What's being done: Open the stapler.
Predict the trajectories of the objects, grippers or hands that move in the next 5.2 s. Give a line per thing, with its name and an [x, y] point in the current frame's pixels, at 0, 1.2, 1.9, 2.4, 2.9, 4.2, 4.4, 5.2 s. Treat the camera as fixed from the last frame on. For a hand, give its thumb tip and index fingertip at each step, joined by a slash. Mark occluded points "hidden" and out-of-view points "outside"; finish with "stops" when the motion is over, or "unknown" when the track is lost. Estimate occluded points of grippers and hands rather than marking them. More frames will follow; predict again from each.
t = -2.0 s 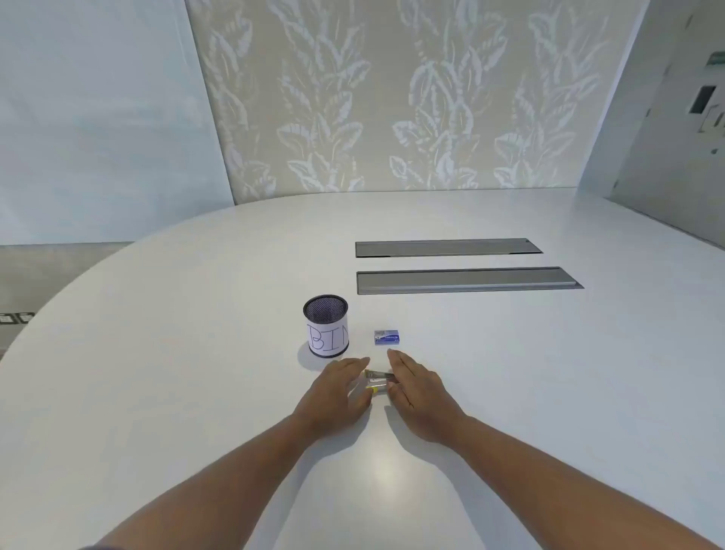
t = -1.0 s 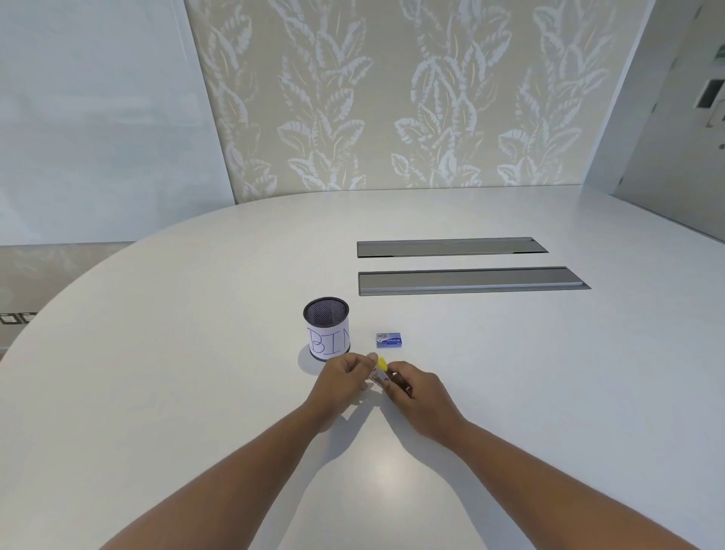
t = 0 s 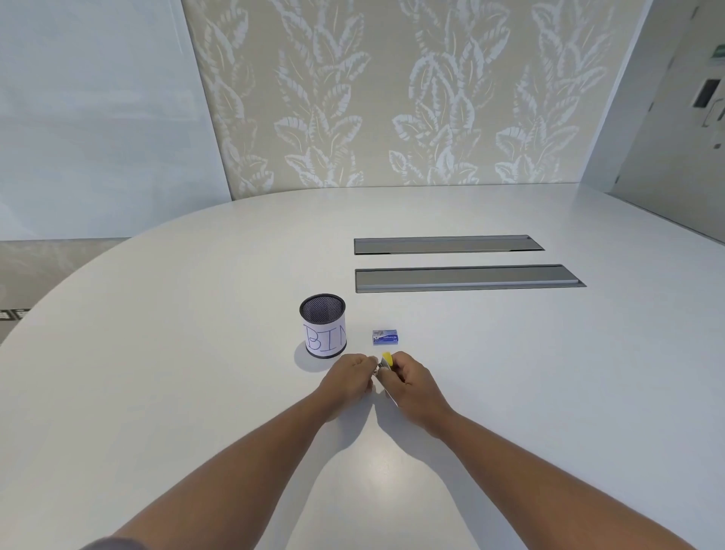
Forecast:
left hand: [374, 360]/[373, 380] [369, 347]/[377, 368] [371, 378]/[370, 371] [372, 378]/[360, 365] [369, 381]/[370, 354] [364, 389]/[374, 368] [365, 389]/[372, 370] [370, 382]/[363, 386]
right hand: [380, 368]/[391, 382] [373, 367]/[372, 360] [361, 374]/[371, 363] [364, 370]/[371, 363] [365, 376]/[379, 372] [383, 384]/[383, 387] [382, 384]/[382, 388] [366, 378]/[376, 358]

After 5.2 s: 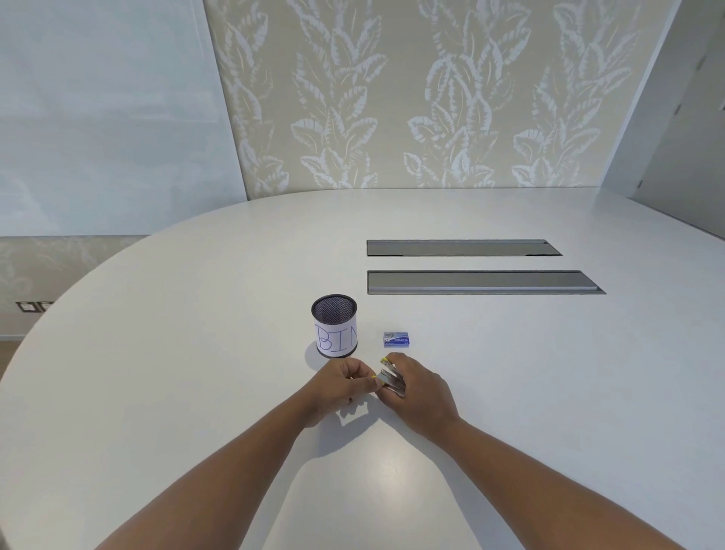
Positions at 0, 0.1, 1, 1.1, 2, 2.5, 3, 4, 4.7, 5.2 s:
right hand: [377, 380]/[386, 360] [375, 384]/[388, 364] [371, 382]/[386, 368] [370, 382]/[390, 384] [372, 384]/[397, 395] stops

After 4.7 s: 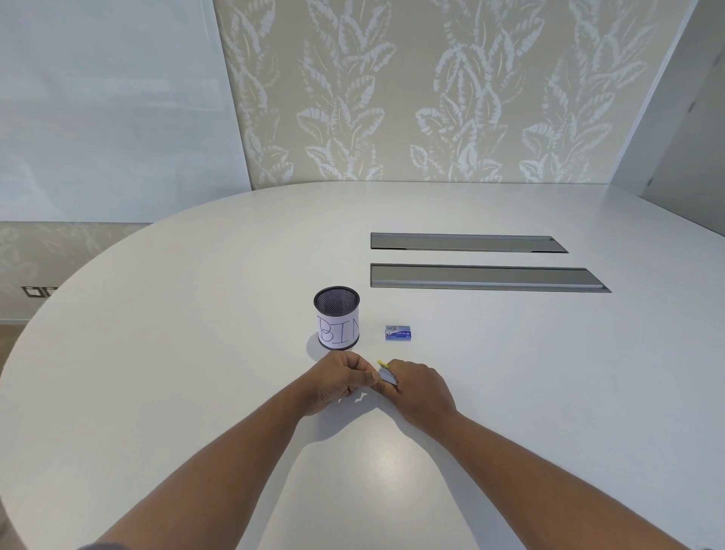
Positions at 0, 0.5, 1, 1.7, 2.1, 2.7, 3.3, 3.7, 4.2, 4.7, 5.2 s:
left hand: [377, 379]/[371, 383] [378, 380]/[372, 382] [377, 380]/[372, 382] [382, 363]/[364, 376] [376, 354]/[372, 368] [381, 352]/[380, 365] [383, 345]/[385, 367] [388, 349]/[390, 378] [387, 358]/[390, 382] [384, 351]/[385, 380] [384, 350]/[385, 380]
right hand: [372, 375]/[401, 386] [370, 376]/[400, 383] [373, 377]/[400, 385] [377, 377]/[387, 361] [387, 365]/[393, 377] [391, 359]/[385, 358] [392, 354]/[396, 356] [395, 360]/[399, 360] [390, 352]/[397, 372] stops

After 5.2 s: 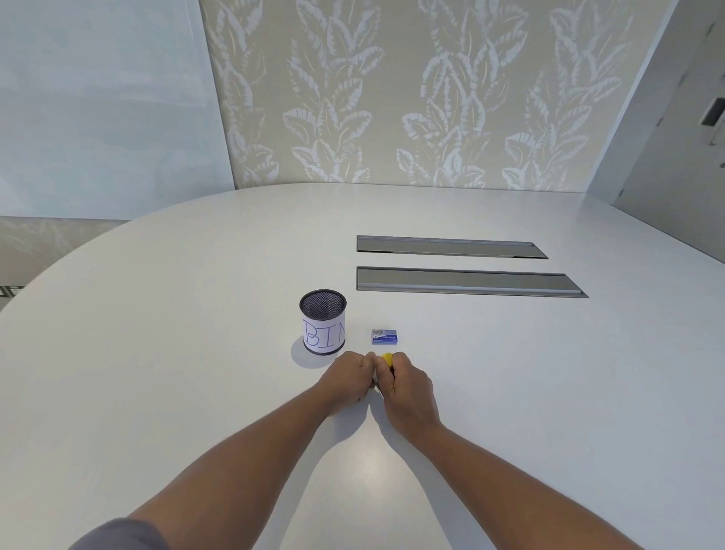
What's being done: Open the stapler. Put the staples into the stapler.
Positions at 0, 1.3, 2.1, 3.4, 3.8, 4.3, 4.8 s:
yellow and silver stapler: [382, 372] [380, 386] [381, 390] [376, 411] [380, 412] stops
left hand: [370, 354]/[372, 385] [356, 354]/[361, 367] [355, 360]/[358, 358] [365, 361]/[377, 355] [371, 357]/[376, 360] [371, 362]/[376, 364] [369, 366]/[380, 363]
right hand: [380, 359]/[389, 380] [394, 372]/[401, 362] [392, 411]/[396, 398] [373, 390]/[374, 376] [376, 389]/[374, 375] [378, 389]/[382, 391] [379, 389]/[374, 366]

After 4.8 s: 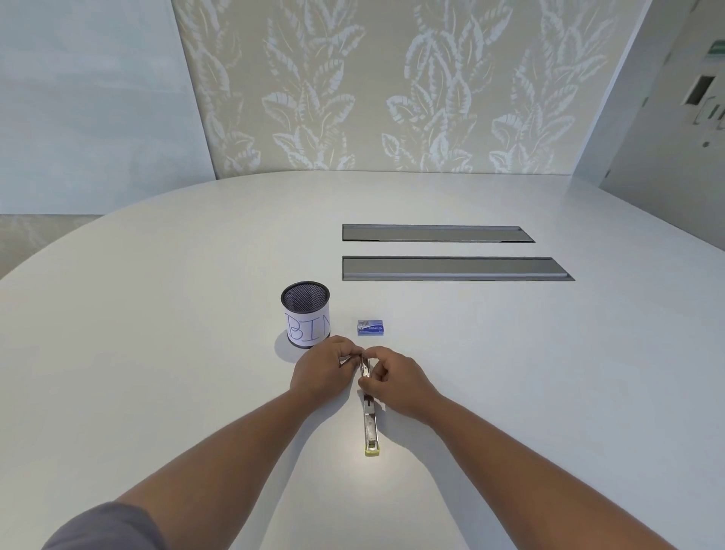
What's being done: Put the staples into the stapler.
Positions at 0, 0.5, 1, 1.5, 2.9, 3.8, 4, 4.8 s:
left hand: [355, 358]/[366, 354] [356, 356]/[365, 355] [355, 356]/[364, 355] [356, 357]/[364, 356] [357, 352]/[366, 352] [359, 359]/[360, 353] [359, 365]/[359, 351] [360, 377]/[361, 369]
right hand: [365, 381]/[360, 357] [363, 379]/[363, 365] [362, 376]/[365, 367] [366, 378]/[368, 370] [369, 388]/[370, 382] stops

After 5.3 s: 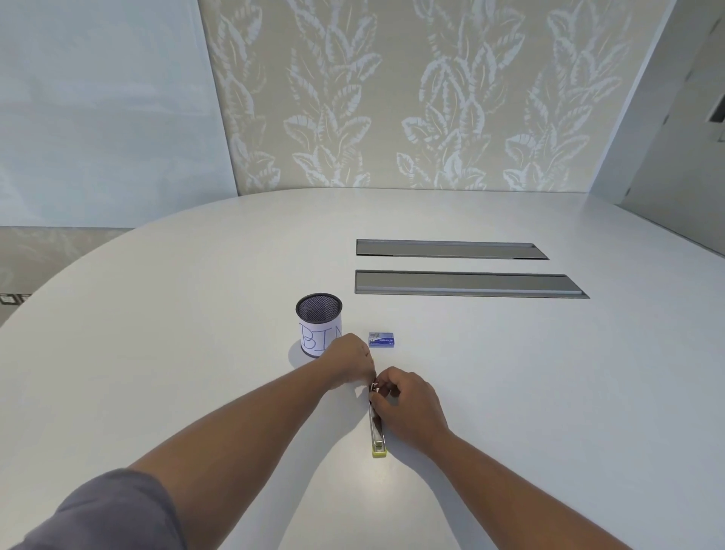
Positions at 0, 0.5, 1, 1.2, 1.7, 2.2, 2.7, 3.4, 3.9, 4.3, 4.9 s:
left hand: [367, 381]/[369, 377] [365, 384]/[361, 369] [363, 384]/[359, 379] [363, 378]/[364, 373] [324, 301]/[338, 301] [307, 308]/[324, 308] [368, 352]/[372, 350] [368, 358]/[373, 349] [379, 340]/[378, 326] [386, 341]/[378, 326] [386, 346]/[382, 336]
right hand: [377, 395]/[378, 394] [375, 396]/[377, 393] [375, 395]/[377, 393] [375, 395]/[378, 392] [376, 396]/[378, 393] [376, 395]/[378, 392] [375, 396]/[378, 391] [382, 388]/[381, 378] [394, 364]/[391, 349] [398, 346]/[395, 331] [400, 346]/[393, 329]

